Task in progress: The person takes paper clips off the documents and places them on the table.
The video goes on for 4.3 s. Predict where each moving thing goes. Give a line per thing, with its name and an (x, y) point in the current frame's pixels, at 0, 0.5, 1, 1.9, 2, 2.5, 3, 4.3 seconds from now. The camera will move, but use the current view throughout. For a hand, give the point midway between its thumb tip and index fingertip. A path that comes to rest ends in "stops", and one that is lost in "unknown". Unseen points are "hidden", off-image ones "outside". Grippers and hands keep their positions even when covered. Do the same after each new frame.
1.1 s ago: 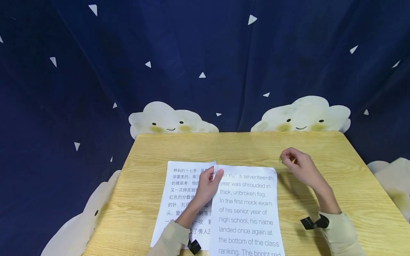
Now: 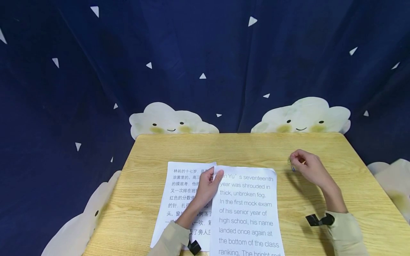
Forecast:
yellow-green paper clip: (289, 161) (293, 162) (295, 162) (297, 165) (297, 166) (298, 167) (298, 168) hidden
right hand: (291, 159) (295, 159) (297, 160) (301, 162) (301, 162) (301, 163) (302, 165) (303, 168)

